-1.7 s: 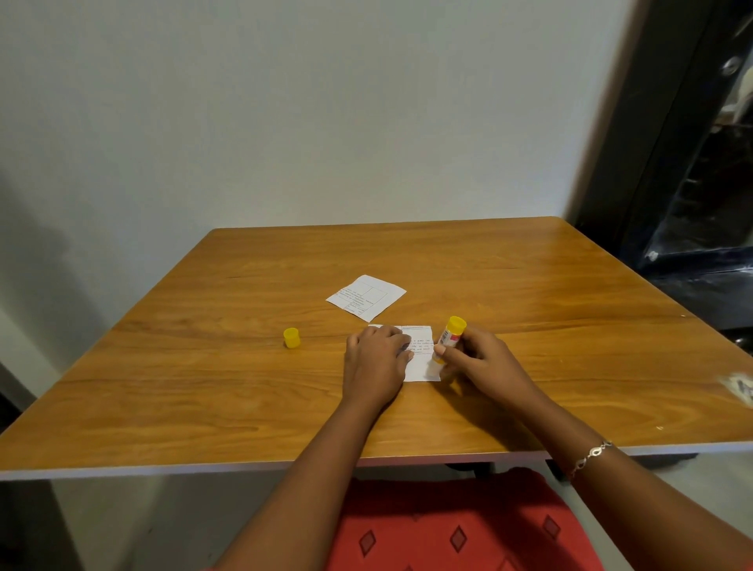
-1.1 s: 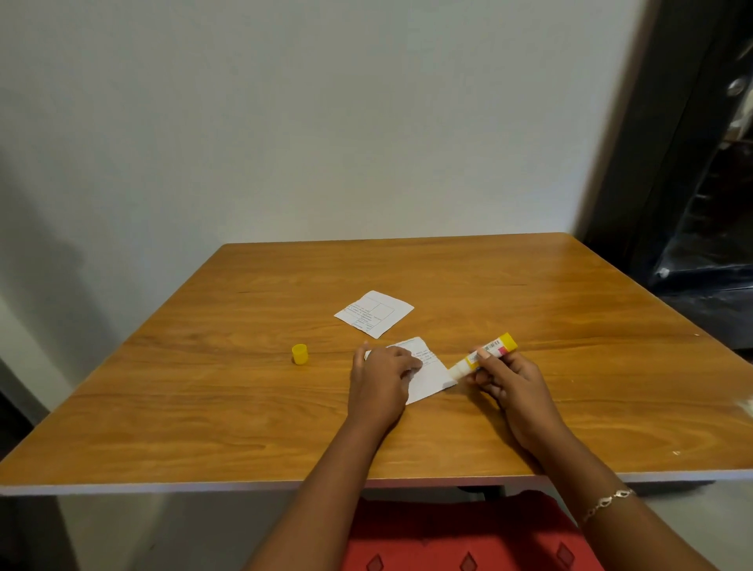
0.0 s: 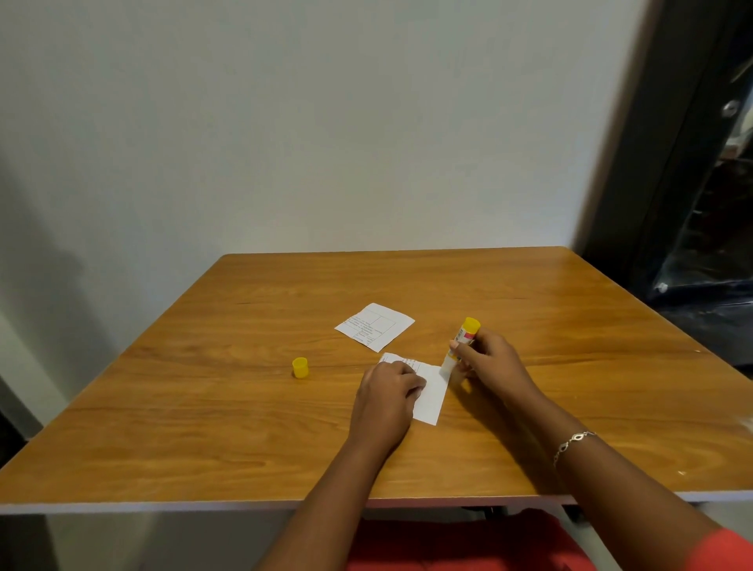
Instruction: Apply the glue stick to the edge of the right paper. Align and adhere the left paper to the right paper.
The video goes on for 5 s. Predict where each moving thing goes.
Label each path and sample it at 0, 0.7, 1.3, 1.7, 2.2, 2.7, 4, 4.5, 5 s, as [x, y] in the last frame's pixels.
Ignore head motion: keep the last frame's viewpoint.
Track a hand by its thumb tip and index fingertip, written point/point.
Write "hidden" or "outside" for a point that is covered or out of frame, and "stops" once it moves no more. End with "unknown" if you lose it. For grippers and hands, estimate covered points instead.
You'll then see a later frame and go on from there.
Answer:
white and yellow glue stick: [460, 345] [452, 362] [448, 384] [481, 376] [497, 344] [495, 350] stops
white paper with handwriting: [414, 387] [413, 390] [412, 390] [404, 389] [399, 381] [400, 379] [373, 377] stops
white paper with handwriting: [374, 326] [374, 326] [374, 326] [374, 326] [374, 326] [374, 326] [374, 326] [367, 323] [371, 302]
left hand: [419, 378]/[424, 371] [418, 378]/[423, 370] [419, 379]/[422, 371] [414, 378]/[420, 371] [395, 379]/[410, 369] [393, 379]/[409, 370] [381, 377]/[398, 378] [383, 381]/[394, 389] [375, 371]/[388, 363]
right hand: [451, 339]/[453, 344] [439, 359]/[442, 363] [435, 382]/[435, 384] [470, 380]/[471, 367] [486, 356]/[485, 341] [474, 364]/[485, 346] [399, 336]/[388, 328] [371, 335]/[378, 342] [388, 301]/[383, 304]

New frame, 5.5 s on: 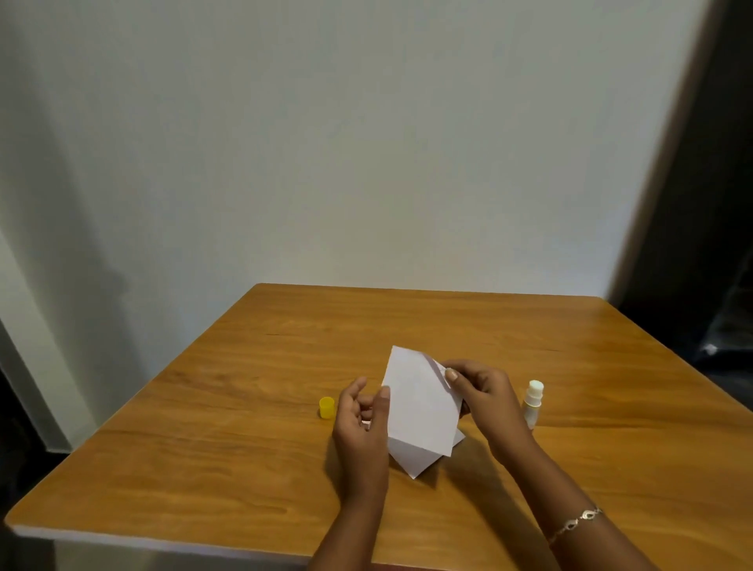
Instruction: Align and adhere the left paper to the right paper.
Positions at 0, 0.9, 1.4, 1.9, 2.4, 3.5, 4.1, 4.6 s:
white paper with handwriting: [415, 453] [404, 429] [413, 422] [410, 400] [393, 446] hidden hidden hidden
white paper with handwriting: [420, 400] [450, 450] [456, 473] [440, 464] [438, 458] [427, 447] stops
left hand: [382, 389]/[366, 376] [396, 419]/[367, 407] [393, 416]/[389, 413] [398, 422]/[398, 395] [392, 409]/[390, 393] [383, 404]/[396, 395] stops
right hand: [447, 368]/[433, 363] [476, 413]/[466, 411] [468, 420]/[463, 417] [453, 410]/[451, 407] [447, 408]/[446, 407] [446, 400]/[449, 399] [445, 400]/[452, 389] [443, 399]/[445, 385]

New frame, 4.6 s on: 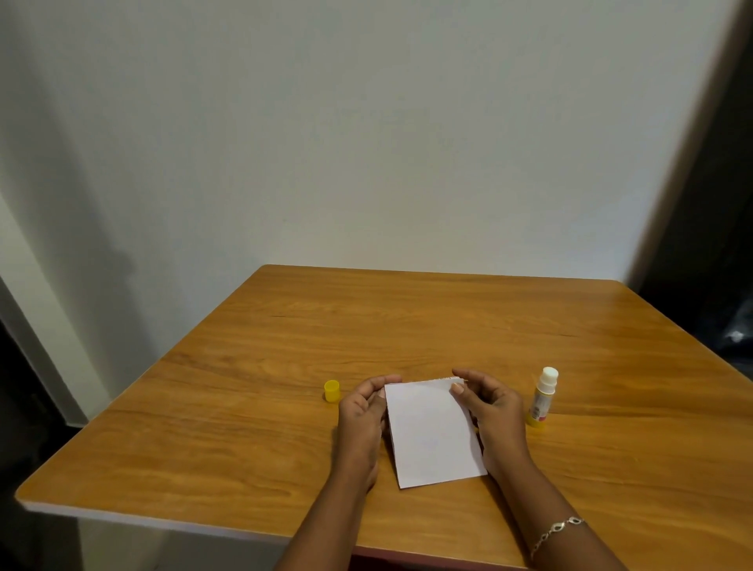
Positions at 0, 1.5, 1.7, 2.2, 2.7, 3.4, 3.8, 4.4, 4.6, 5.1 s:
white paper with handwriting: [433, 432] [432, 433] [433, 433] [434, 434] [429, 442] [423, 435] [428, 438] [419, 431] [419, 431] [433, 452]
left hand: [388, 387]/[402, 380] [388, 388]/[403, 382] [388, 387]/[403, 382] [385, 379]/[403, 378] [417, 399]/[410, 397] [393, 389]/[388, 394] [400, 390]/[398, 394] [388, 385]/[384, 394] [386, 385]/[382, 395] [449, 379]/[448, 375]
right hand: [450, 384]/[452, 369] [451, 386]/[463, 391] [450, 386]/[462, 389] [449, 387]/[454, 384] [443, 391]/[448, 392] [448, 387]/[449, 382] [397, 390]/[399, 393] [442, 388]/[448, 398] [441, 390]/[440, 395] [444, 394]/[440, 401]

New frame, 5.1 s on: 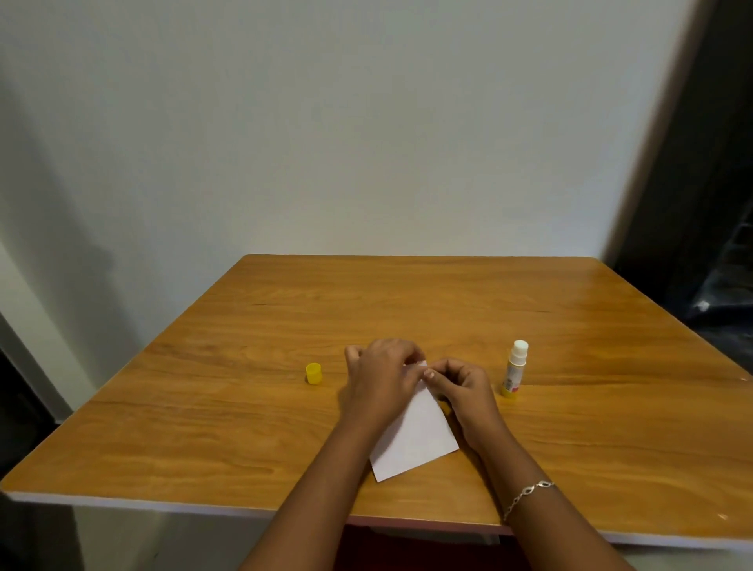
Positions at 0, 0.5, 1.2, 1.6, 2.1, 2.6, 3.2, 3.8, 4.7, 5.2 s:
white paper with handwriting: [411, 426] [414, 428] [395, 392] [402, 396] [398, 414] [405, 409] [391, 379] [381, 389] [403, 382] [393, 368]
left hand: [425, 356]/[424, 353] [422, 358]/[419, 364] [368, 330]/[368, 339] [383, 341]/[378, 321] [421, 361]/[422, 364] [417, 355]/[418, 359] [374, 321]/[377, 324] [419, 348]/[429, 335] [401, 318]/[401, 325] [377, 315]/[376, 324]
right hand: [421, 371]/[417, 378] [418, 372]/[420, 383] [425, 371]/[429, 380] [432, 369]/[440, 379] [423, 374]/[426, 380] [421, 376]/[424, 385] [413, 383]/[419, 390] [421, 377]/[426, 386] [419, 378]/[428, 390] [425, 373]/[430, 380]

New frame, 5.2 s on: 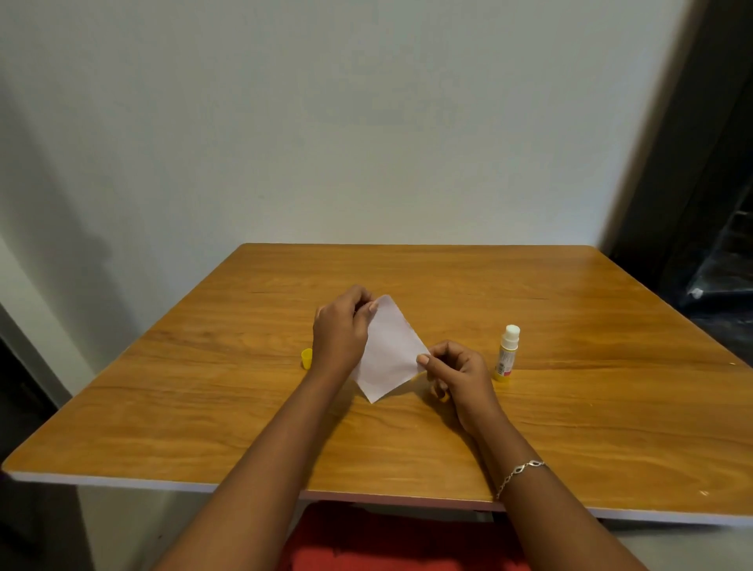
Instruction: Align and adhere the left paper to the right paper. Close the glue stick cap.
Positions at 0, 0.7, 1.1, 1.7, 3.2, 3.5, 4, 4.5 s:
white and yellow glue stick: [508, 353] [508, 353] [508, 353] [508, 353] [477, 344] [412, 351] [407, 353] [404, 356]
white paper with handwriting: [384, 348] [378, 362] [367, 360] [359, 345] stops
left hand: [370, 300]/[370, 309] [348, 363]/[362, 363] [386, 369]/[395, 354] [395, 364]/[400, 340] [420, 358]/[413, 337] [420, 353]/[425, 338] [417, 356]/[419, 344] [417, 359]/[409, 354]
right hand: [418, 357]/[423, 363] [425, 380]/[415, 377] [415, 379]/[409, 379] [398, 375]/[400, 341] [467, 358]/[472, 355] [415, 368]/[402, 352] [402, 387]/[393, 358] [409, 386]/[393, 356]

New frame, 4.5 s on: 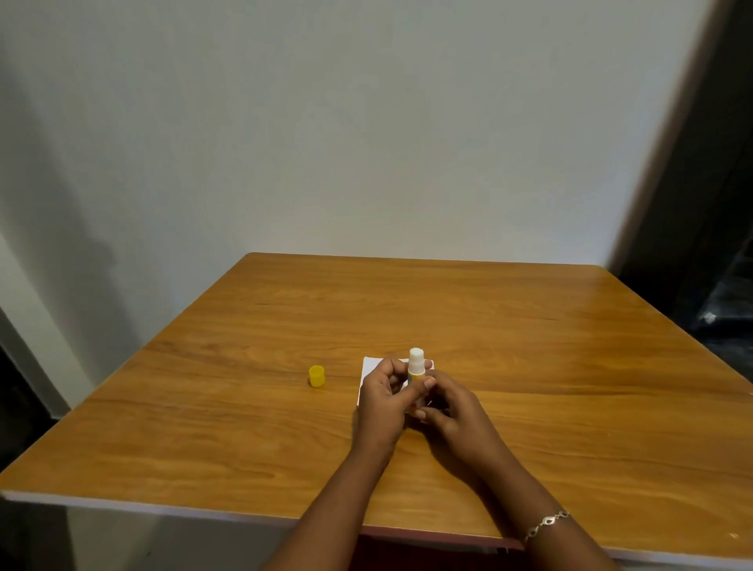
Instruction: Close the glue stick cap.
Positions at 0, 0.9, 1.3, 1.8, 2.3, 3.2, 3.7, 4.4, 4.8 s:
white and yellow glue stick: [416, 378] [413, 379] [416, 380] [416, 380] [417, 381] [416, 382] [416, 384] [415, 385] [425, 392]
left hand: [430, 381]/[422, 376] [422, 378]/[418, 372] [426, 383]/[416, 379] [426, 380]/[419, 373] [423, 380]/[415, 372] [427, 384]/[416, 379] [426, 387]/[409, 386] stops
right hand: [420, 409]/[405, 377] [408, 410]/[404, 368] [408, 410]/[405, 370] [404, 414]/[406, 368] [404, 415]/[405, 369] [407, 415]/[409, 374] [410, 415]/[408, 375] [409, 411]/[405, 372] [407, 420]/[407, 377]

